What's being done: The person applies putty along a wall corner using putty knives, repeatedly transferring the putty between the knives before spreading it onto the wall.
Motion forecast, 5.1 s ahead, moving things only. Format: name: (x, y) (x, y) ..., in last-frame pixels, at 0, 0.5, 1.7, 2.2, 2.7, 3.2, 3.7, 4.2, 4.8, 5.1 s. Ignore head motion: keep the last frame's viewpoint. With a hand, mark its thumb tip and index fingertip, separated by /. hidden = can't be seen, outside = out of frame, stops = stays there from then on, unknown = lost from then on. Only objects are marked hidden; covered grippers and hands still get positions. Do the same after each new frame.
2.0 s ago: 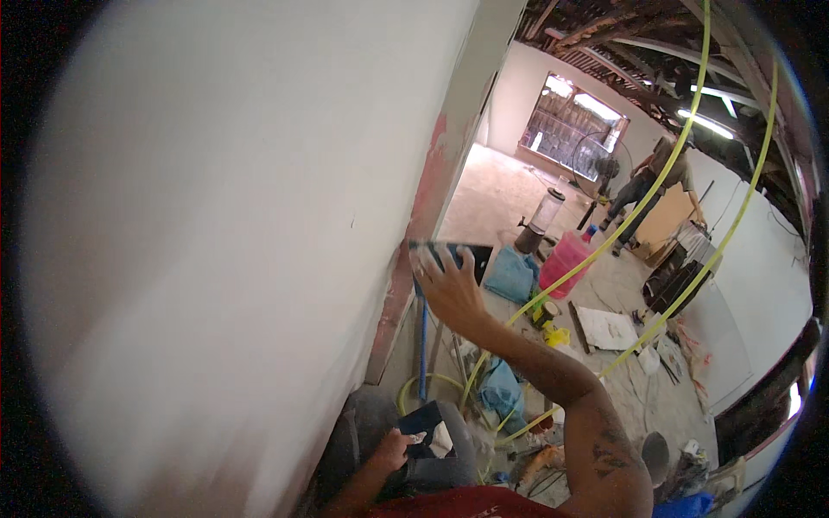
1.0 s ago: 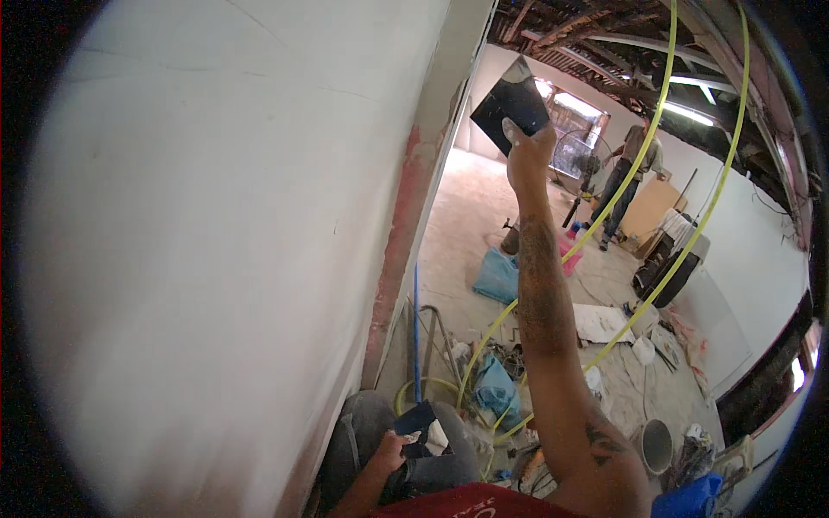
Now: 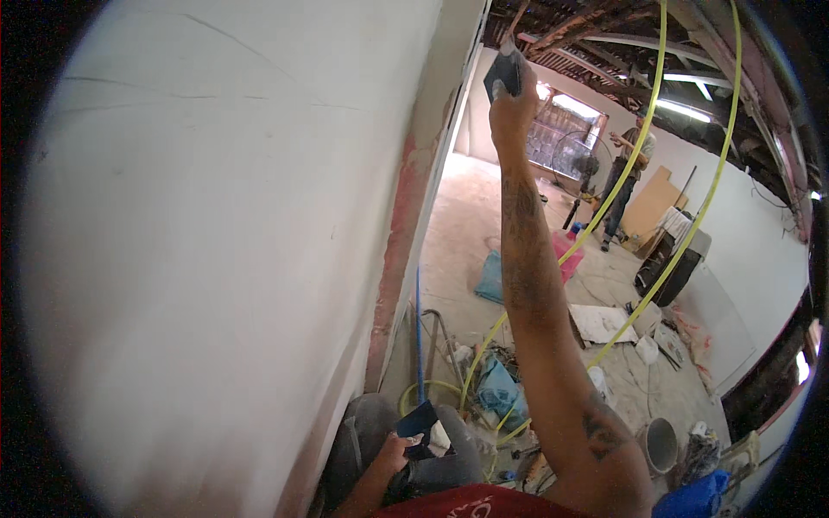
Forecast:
dark blue putty knife blade: (504, 73) (469, 79) (444, 136) (453, 231) (466, 377) (454, 388) (428, 394) (417, 401) (496, 368) (474, 299)
blue putty knife with putty lump: (422, 431) (423, 432) (423, 432) (417, 435) (405, 388) (399, 376) (385, 371) (387, 370) (395, 393) (415, 426)
left hand: (419, 451)/(424, 438) (419, 447)/(424, 436) (419, 452)/(424, 438) (413, 446)/(415, 432) (402, 405)/(402, 388) (404, 390)/(399, 378) (388, 375)/(376, 375) (392, 376)/(381, 377) (396, 396)/(393, 391) (410, 434)/(411, 428)
right hand: (500, 85)/(508, 56) (457, 89)/(470, 57) (436, 143)/(454, 114) (459, 257)/(469, 208) (476, 401)/(479, 360) (466, 394)/(455, 370) (451, 408)/(425, 383) (442, 416)/(416, 395) (509, 368)/(504, 348) (484, 306)/(486, 274)

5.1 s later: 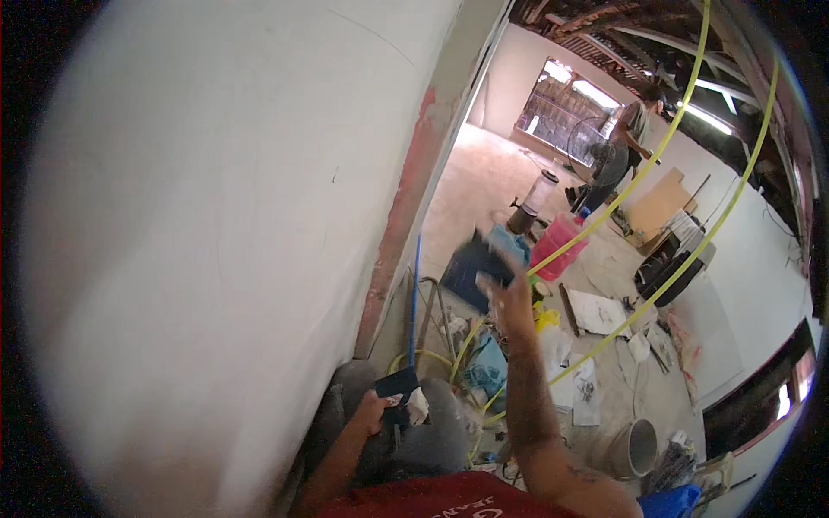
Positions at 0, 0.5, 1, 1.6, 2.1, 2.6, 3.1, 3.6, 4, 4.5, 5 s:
dark blue putty knife blade: (475, 272) (521, 93) (507, 101) (465, 176) (518, 85) (504, 75) (493, 97) (472, 150) (415, 265) (452, 326) (434, 366)
blue putty knife with putty lump: (402, 398) (404, 399) (404, 399) (403, 400) (405, 400) (406, 399) (406, 399) (405, 400) (400, 393) (377, 344) (392, 358)
left hand: (396, 405)/(398, 399) (403, 405)/(404, 398) (404, 401)/(406, 397) (404, 402)/(404, 398) (405, 401)/(406, 400) (403, 411)/(406, 398) (407, 401)/(403, 400) (405, 401)/(402, 400) (397, 409)/(400, 396) (380, 379)/(376, 346) (394, 382)/(388, 358)
right hand: (486, 280)/(490, 247) (467, 93)/(469, 61) (453, 102)/(455, 76) (423, 184)/(423, 156) (464, 84)/(468, 56) (445, 79)/(450, 53) (437, 101)/(440, 83) (421, 162)/(423, 137) (423, 277)/(411, 250) (457, 341)/(457, 314) (440, 372)/(426, 344)

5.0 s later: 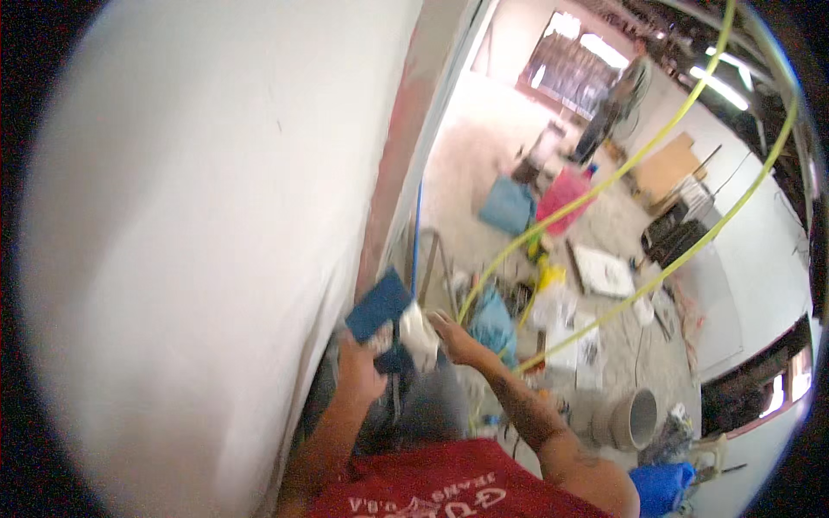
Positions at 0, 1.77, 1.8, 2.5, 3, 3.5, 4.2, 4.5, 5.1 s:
dark blue putty knife blade: (437, 328) (462, 74) (459, 79) (421, 251) (533, 101) outside (503, 45) (491, 65) (462, 142)
blue putty knife with putty lump: (391, 324) (392, 359) stops
left hand: (394, 350)/(388, 324) (388, 376)/(390, 362) (388, 377)/(389, 361) (386, 385)/(387, 361) (390, 384)/(392, 363) (388, 383)/(393, 362) (389, 387)/(393, 367) stops
right hand: (443, 334)/(428, 305) (464, 95)/(464, 43) (462, 98)/(462, 48) (432, 266)/(436, 239) (537, 118)/(542, 86) outside (445, 61)/(448, 28) (440, 80)/(437, 50) (415, 166)/(412, 130)

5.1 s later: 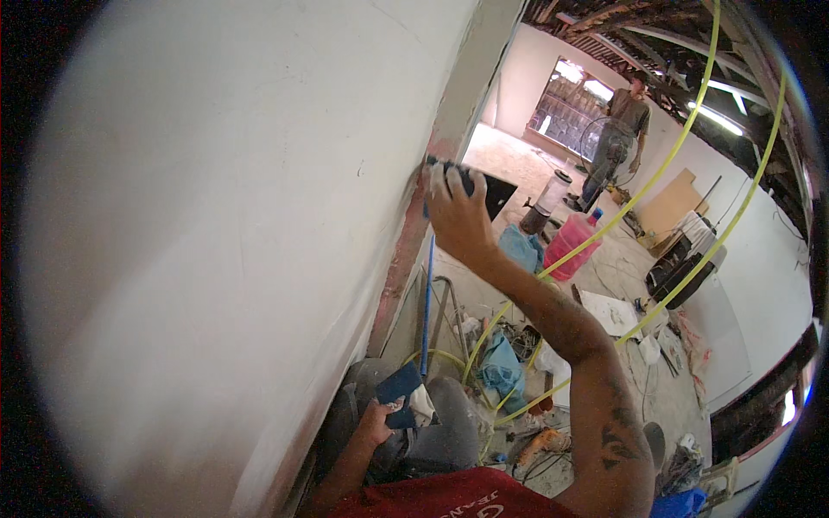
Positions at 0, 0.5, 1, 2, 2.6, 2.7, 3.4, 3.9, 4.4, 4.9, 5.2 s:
dark blue putty knife blade: (479, 190) (526, 141) (492, 84) (487, 108) (468, 148) (465, 153) (464, 347) (444, 378) (441, 372) (419, 376) (429, 372)
blue putty knife with putty lump: (405, 396) (407, 397) (404, 396) (407, 397) (407, 398) (406, 397) (395, 353) (396, 355) (388, 343) (389, 341) (381, 339)
left hand: (401, 424)/(404, 405) (400, 420)/(404, 402) (396, 416)/(399, 398) (395, 423)/(404, 402) (393, 420)/(403, 402) (394, 421)/(402, 402) (392, 390)/(394, 354) (397, 373)/(398, 354) (391, 349)/(384, 348) (390, 350)/(377, 348) (384, 347)/(372, 346)
right hand: (436, 211)/(435, 178) (523, 166)/(522, 127) (496, 94)/(508, 61) (475, 112)/(491, 85) (471, 162)/(473, 123) (468, 167)/(471, 127) (469, 368)/(481, 323) (443, 384)/(436, 359) (460, 386)/(432, 359) (437, 394)/(414, 367) (454, 391)/(422, 369)

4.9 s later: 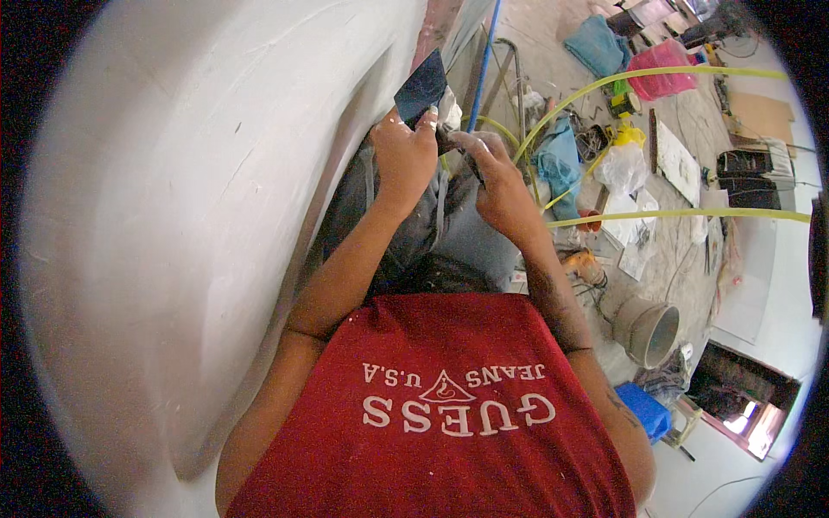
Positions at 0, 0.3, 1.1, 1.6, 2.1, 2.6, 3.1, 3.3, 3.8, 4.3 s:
dark blue putty knife blade: (464, 153) (478, 149) (548, 98) hidden (601, 35) hidden outside (620, 27) (600, 18) (551, 100)
blue putty knife with putty lump: (427, 101) (417, 97) (429, 143) (449, 186) (448, 185) (449, 185) (442, 177) (427, 163) (435, 174) (442, 134)
left hand: (428, 113)/(411, 110) (420, 107)/(404, 106) (426, 144)/(417, 142) (449, 190)/(444, 189) (448, 187)/(438, 190) (448, 188)/(448, 187) (433, 192)/(431, 183) (406, 198)/(410, 168) (418, 203)/(430, 176) (425, 180)/(433, 140)
right hand: (484, 181)/(458, 138) (506, 182)/(470, 143) (559, 133)/(538, 73) unknown

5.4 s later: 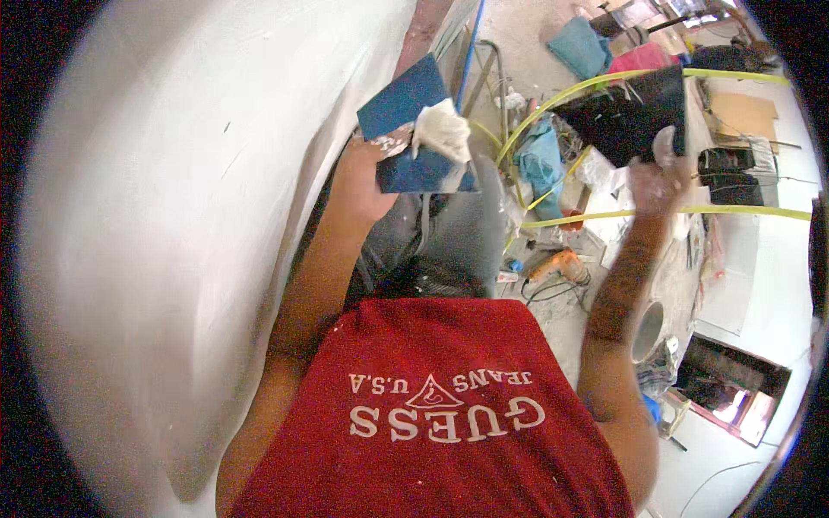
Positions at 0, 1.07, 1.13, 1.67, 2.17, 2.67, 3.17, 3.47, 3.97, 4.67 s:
dark blue putty knife blade: (628, 117) (514, 177) (509, 179) (504, 138) (604, 50) hidden hidden hidden hidden hidden
blue putty knife with putty lump: (417, 132) (433, 166) (434, 165) (432, 184) (417, 200) stops
left hand: (414, 155)/(417, 129) (419, 145)/(442, 142) (420, 147)/(444, 149) (404, 175)/(425, 166) (412, 207)/(428, 191) (415, 192)/(426, 184) (420, 197)/(429, 189) stops
right hand: (639, 133)/(632, 120) (549, 191)/(496, 163) (547, 190)/(492, 165) (550, 138)/(509, 124) (621, 46)/(625, 25) unknown

